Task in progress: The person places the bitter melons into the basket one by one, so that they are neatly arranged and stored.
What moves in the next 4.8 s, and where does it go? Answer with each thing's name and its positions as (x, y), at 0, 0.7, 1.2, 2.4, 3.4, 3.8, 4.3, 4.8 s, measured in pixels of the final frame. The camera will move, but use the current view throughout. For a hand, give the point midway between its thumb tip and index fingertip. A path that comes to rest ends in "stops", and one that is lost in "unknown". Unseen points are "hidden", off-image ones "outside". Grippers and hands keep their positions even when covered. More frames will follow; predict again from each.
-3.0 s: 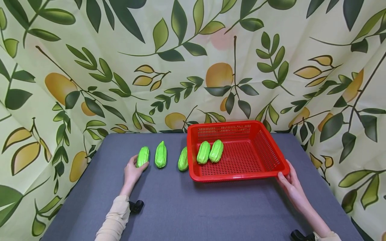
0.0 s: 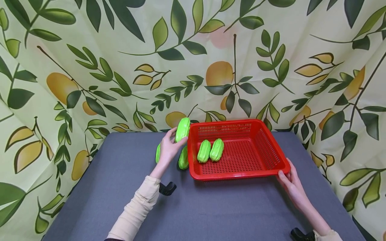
green bitter melon: (183, 130) (196, 125) (204, 123) (221, 123) (230, 129) (233, 138) (232, 143) (233, 145)
left hand: (183, 133) (197, 127) (206, 125) (223, 124) (233, 131) (236, 140) (235, 145) (235, 148)

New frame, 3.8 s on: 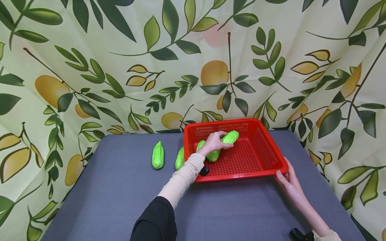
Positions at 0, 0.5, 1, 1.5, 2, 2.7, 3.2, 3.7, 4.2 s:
green bitter melon: (230, 138) (229, 143) (230, 146) (230, 147) (227, 149) stops
left hand: (233, 140) (233, 145) (233, 148) (231, 152) (231, 147) (231, 136) (227, 131) (219, 126) (203, 127)

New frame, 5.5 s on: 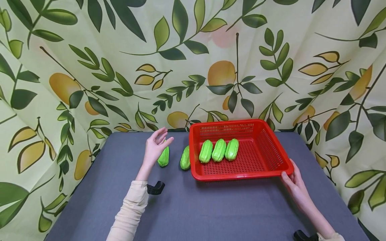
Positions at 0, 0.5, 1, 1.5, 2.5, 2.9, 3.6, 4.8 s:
green bitter melon: (163, 156) (163, 156) (163, 156) (163, 153) (163, 152) (163, 152) (163, 147) (171, 136)
left hand: (170, 133) (160, 138) (160, 144) (162, 150) (164, 153) (164, 154) (163, 148) (171, 137)

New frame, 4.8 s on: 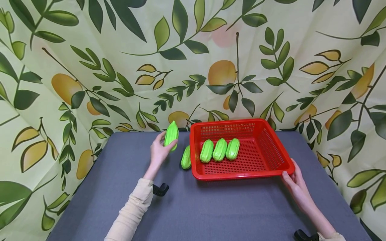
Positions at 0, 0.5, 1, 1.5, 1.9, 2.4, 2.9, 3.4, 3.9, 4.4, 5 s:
green bitter melon: (171, 135) (180, 128) (189, 125) (199, 123) (206, 122) (215, 120) (221, 118) (231, 122) (237, 127) (243, 133) (247, 140)
left hand: (172, 136) (181, 129) (191, 125) (201, 123) (208, 121) (217, 119) (225, 118) (235, 120) (242, 127) (247, 133) (251, 140)

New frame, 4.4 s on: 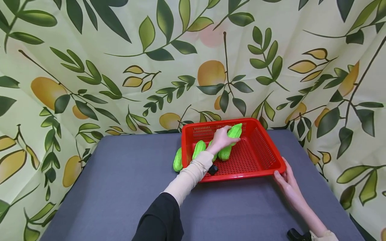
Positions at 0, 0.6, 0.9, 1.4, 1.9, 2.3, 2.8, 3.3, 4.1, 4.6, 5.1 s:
green bitter melon: (234, 133) (239, 140) (239, 141) (242, 143) (240, 144) (240, 145) (238, 149) stops
left hand: (239, 133) (243, 140) (244, 142) (246, 144) (244, 147) (243, 150) (243, 143) (242, 135) (226, 129) (213, 128) (194, 127)

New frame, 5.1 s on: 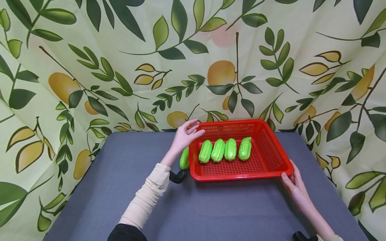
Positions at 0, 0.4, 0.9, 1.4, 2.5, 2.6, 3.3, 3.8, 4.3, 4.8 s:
green bitter melon: (185, 159) (185, 159) (185, 159) (185, 159) (184, 157) (185, 157) (181, 154) (170, 142) (172, 134) (180, 126)
left hand: (202, 126) (188, 130) (178, 135) (181, 147) (188, 159) (188, 160) (182, 157) (171, 146) (173, 139) (181, 130)

